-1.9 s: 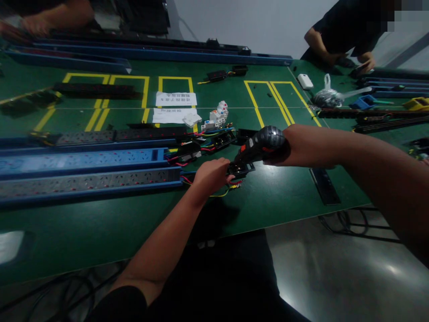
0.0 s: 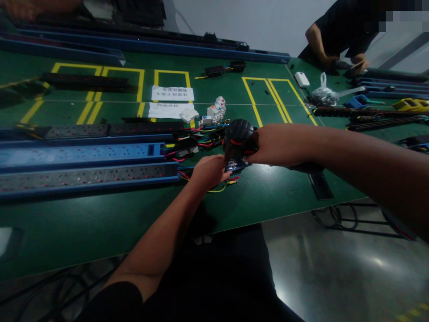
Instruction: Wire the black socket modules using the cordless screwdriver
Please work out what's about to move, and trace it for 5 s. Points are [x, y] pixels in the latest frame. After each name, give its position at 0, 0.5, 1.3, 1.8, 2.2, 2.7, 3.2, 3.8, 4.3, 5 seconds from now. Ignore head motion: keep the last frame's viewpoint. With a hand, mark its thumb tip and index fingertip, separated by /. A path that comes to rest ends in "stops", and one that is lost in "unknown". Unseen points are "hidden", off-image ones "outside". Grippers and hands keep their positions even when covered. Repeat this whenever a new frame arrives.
black and orange cordless screwdriver: [239, 140] [239, 140] [256, 136] [304, 178] [273, 196] [263, 194] [263, 193] [262, 199] stops
red wire with ring terminal: [231, 181] [231, 181] [231, 181] [231, 181] [231, 181] [226, 175] [224, 211] [225, 207] [221, 212] [224, 209]
yellow-green ground wire: [219, 190] [219, 190] [219, 190] [219, 190] [219, 190] [219, 190] [223, 189] [227, 177] [225, 173] [223, 175]
left hand: [230, 172]/[224, 166] [229, 172]/[223, 167] [232, 173]/[225, 163] [230, 174]/[227, 163] [222, 172]/[220, 167] [214, 183]/[215, 167] [213, 209]/[213, 194] [225, 189]/[221, 186] [224, 184]/[221, 183] [225, 179]/[220, 173]
right hand: [245, 161]/[254, 161] [244, 161]/[254, 161] [250, 161]/[264, 158] [296, 193]/[296, 191] [281, 213]/[282, 198] [276, 212]/[275, 195] [271, 212]/[274, 190] [251, 184]/[249, 164] [246, 172]/[234, 159] [249, 170]/[234, 159]

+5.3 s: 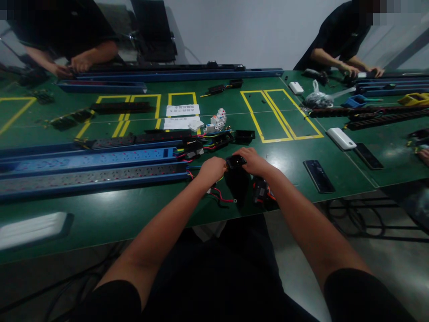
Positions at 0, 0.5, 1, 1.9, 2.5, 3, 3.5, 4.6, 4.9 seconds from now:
black and orange cordless screwdriver: [261, 191] [261, 191] [261, 191] [261, 191] [260, 186] [261, 189] [300, 210] [299, 206] [293, 202]
left hand: [226, 170]/[224, 170] [225, 169]/[223, 170] [225, 170]/[222, 170] [226, 170]/[224, 170] [239, 175]/[236, 172] [243, 181]/[243, 178] [236, 179]/[237, 176] [227, 188]/[234, 183] [224, 190]/[232, 185]
right hand: [246, 165]/[233, 156] [246, 165]/[233, 156] [245, 166]/[232, 158] [245, 168]/[232, 160] [269, 194]/[272, 180] [271, 204]/[276, 189] [285, 220]/[285, 217] [288, 221]/[287, 218] [284, 219]/[283, 219]

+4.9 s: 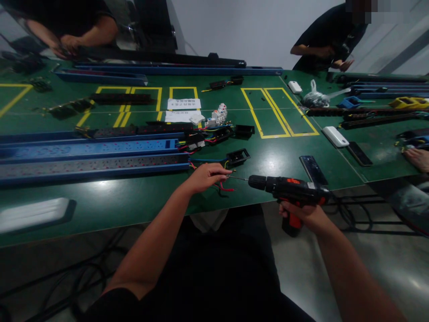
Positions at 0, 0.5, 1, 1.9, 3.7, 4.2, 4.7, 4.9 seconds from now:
black and orange cordless screwdriver: [290, 190] [293, 188] [287, 143] [263, 135] hidden [249, 133] stops
left hand: [226, 177]/[233, 173] [225, 182]/[229, 162] [234, 162]/[230, 149] [232, 161]/[229, 153] stops
right hand: [281, 203]/[280, 205] [283, 199]/[285, 202] [281, 158]/[281, 152] [267, 146]/[270, 142] unknown

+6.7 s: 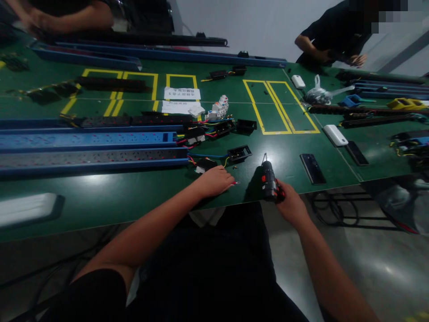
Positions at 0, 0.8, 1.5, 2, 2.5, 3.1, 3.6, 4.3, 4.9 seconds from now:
red wire with ring terminal: [232, 183] [232, 169] [231, 176] [228, 172] hidden hidden hidden hidden hidden
left hand: [233, 185]/[230, 185] [234, 167]/[227, 169] [235, 181]/[226, 181] [232, 174]/[226, 177] [230, 163]/[226, 164] [231, 164]/[230, 161] stops
right hand: [276, 195]/[275, 179] [274, 192]/[270, 174] [273, 191]/[273, 172] [257, 162]/[253, 149] [244, 155]/[233, 145] stops

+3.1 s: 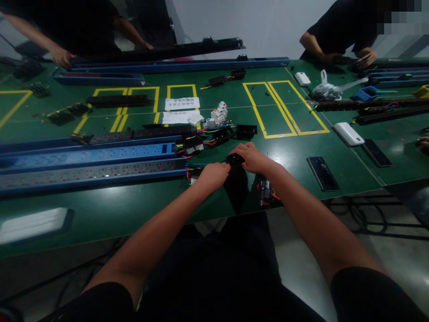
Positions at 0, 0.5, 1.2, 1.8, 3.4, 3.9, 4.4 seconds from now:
black and orange cordless screwdriver: [265, 191] [265, 191] [265, 191] [265, 191] [290, 221] [287, 221] [283, 219]
left hand: [228, 173]/[228, 170] [230, 173]/[227, 170] [230, 171]/[228, 172] [230, 172]/[227, 171] [219, 179]/[221, 177] [218, 181]/[221, 182] [216, 182]/[219, 183]
right hand: [244, 162]/[230, 156] [245, 162]/[230, 155] [245, 164]/[230, 156] [244, 165]/[229, 156] [271, 229]/[272, 230] [270, 231]/[270, 234] [268, 231]/[266, 227]

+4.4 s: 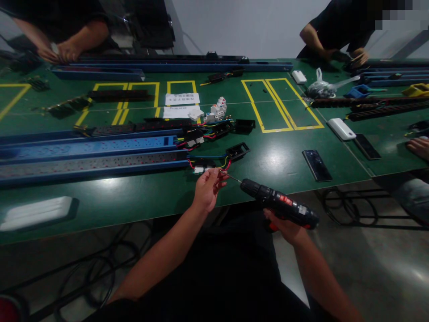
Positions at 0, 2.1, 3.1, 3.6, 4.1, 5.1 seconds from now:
black and orange cordless screwdriver: [280, 203] [277, 136] [264, 128] [261, 125] [260, 124] [254, 125]
left hand: [218, 168]/[220, 170] [229, 163]/[231, 153] [230, 160]/[231, 152] [230, 160]/[230, 152] [231, 159]/[231, 152] [229, 163]/[230, 153]
right hand: [266, 212]/[264, 210] [279, 151]/[288, 149] [269, 138]/[273, 137] [263, 137]/[265, 135] [261, 136]/[263, 133] [259, 136]/[264, 132]

